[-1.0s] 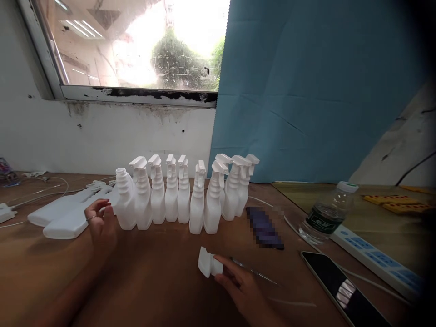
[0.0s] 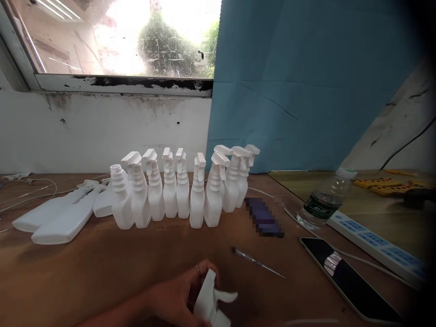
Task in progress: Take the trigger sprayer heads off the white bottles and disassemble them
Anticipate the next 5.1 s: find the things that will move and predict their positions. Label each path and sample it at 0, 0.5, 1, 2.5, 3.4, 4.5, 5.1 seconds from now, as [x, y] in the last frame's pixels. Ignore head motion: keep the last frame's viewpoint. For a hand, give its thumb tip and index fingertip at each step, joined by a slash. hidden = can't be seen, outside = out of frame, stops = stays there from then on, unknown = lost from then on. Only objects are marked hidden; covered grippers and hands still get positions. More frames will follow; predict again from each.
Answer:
white trigger sprayer head: [211, 302] [196, 261] [182, 246] [182, 254] [177, 244] [188, 258] [198, 255]
clear-handled screwdriver: [258, 263] [258, 263] [256, 261] [218, 242] [214, 257] [215, 253] [251, 235]
small white ring gasket: hidden hidden hidden hidden hidden [191, 242] [237, 238]
left hand: outside/[212, 292] [196, 277]/[194, 248] [184, 232]/[185, 237] [189, 241]/[183, 239] [181, 230]/[180, 237] [184, 263]/[192, 256] [168, 228]/[170, 221]

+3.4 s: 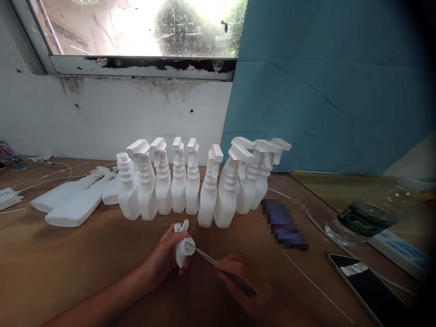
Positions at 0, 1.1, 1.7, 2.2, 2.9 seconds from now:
white trigger sprayer head: [183, 244] [193, 262] [205, 260] stops
clear-handled screwdriver: [225, 271] [225, 263] [273, 250] [250, 237] [250, 230]
small white ring gasket: hidden [198, 244] [253, 249] stops
white plastic bottle: [147, 191] [147, 191] [147, 191] [146, 188] [139, 184]
white trigger sprayer head: [140, 148] [140, 148] [140, 148] [139, 151] [143, 131]
left hand: [188, 230]/[186, 238] [188, 267]/[198, 261] [174, 227]/[177, 219] [154, 206]/[134, 207] [133, 199]/[122, 198]
right hand: [225, 272]/[215, 267] [222, 260]/[217, 263] [260, 242]/[273, 257] [259, 230]/[261, 236] [259, 224]/[255, 230]

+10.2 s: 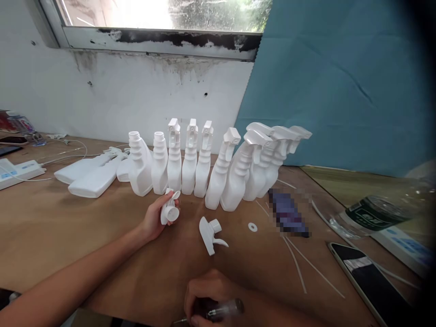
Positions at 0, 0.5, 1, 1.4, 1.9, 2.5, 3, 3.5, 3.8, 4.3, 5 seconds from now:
clear-handled screwdriver: [213, 313] [203, 317] [194, 321] [187, 324] [188, 323] [189, 322] [198, 322] [222, 305] [232, 259] [225, 264] [231, 257]
white trigger sprayer head: [170, 209] [171, 210] [171, 212] [171, 212] [171, 211] [171, 211] [171, 212] [172, 213] [180, 219] [186, 225] [184, 233]
left hand: [175, 191]/[176, 204] [176, 192]/[178, 205] [177, 193]/[179, 206] [176, 193]/[178, 205] [175, 193]/[178, 206] [175, 192]/[178, 205] [176, 192]/[178, 205] [178, 195]/[181, 209] [186, 203]/[189, 215] [196, 212]/[191, 220] [196, 222]/[190, 227]
right hand: [196, 323]/outside outside outside outside outside outside outside [197, 300]/[199, 308] [213, 247]/[207, 243] [212, 253]/[204, 254] [209, 253]/[208, 259]

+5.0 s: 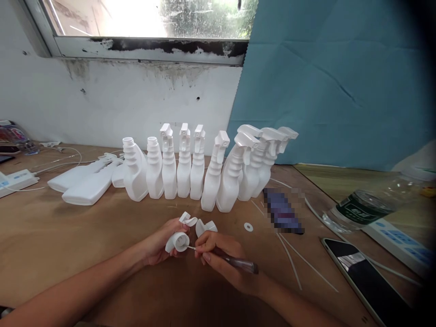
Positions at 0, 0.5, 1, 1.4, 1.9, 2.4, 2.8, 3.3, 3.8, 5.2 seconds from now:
clear-handled screwdriver: [225, 258] [221, 282] [217, 277] [257, 254] [267, 239] [260, 241] [261, 240] [269, 235] [257, 172] [283, 160]
white trigger sprayer head: [180, 236] [181, 235] [183, 237] [184, 230] [198, 235] [208, 238] stops
small white ring gasket: hidden hidden hidden [223, 223] [237, 235] hidden hidden hidden hidden hidden
white plastic bottle: [170, 173] [170, 173] [170, 173] [170, 173] [170, 173] [170, 173] [170, 173] [165, 175] [163, 229] [194, 225]
white trigger sprayer head: [166, 133] [166, 133] [166, 133] [166, 133] [166, 133] [166, 133] [166, 133] [162, 130] [181, 142] [239, 158]
left hand: [191, 224]/[185, 230] [189, 220]/[190, 234] [193, 220]/[192, 231] [187, 222]/[189, 223] [198, 244]/[207, 224] [202, 245]/[215, 215] [167, 120]/[154, 108] [163, 128]/[163, 133] [161, 121]/[164, 125] [218, 226]/[205, 208]
right hand: [204, 255]/[203, 261] [201, 256]/[191, 257] [201, 260]/[189, 252] [235, 229]/[223, 222] [249, 220]/[247, 228] [239, 223]/[240, 236] [242, 222]/[243, 234] [249, 216]/[246, 224] [229, 171]/[216, 175] [222, 174]/[230, 163]

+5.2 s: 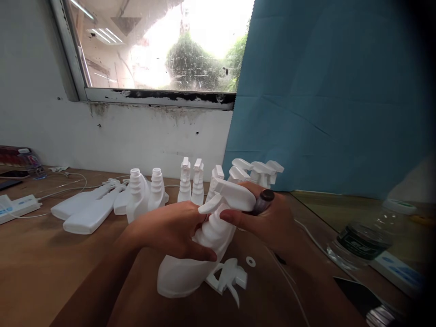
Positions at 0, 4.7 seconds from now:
white plastic bottle: [194, 259] [168, 198]

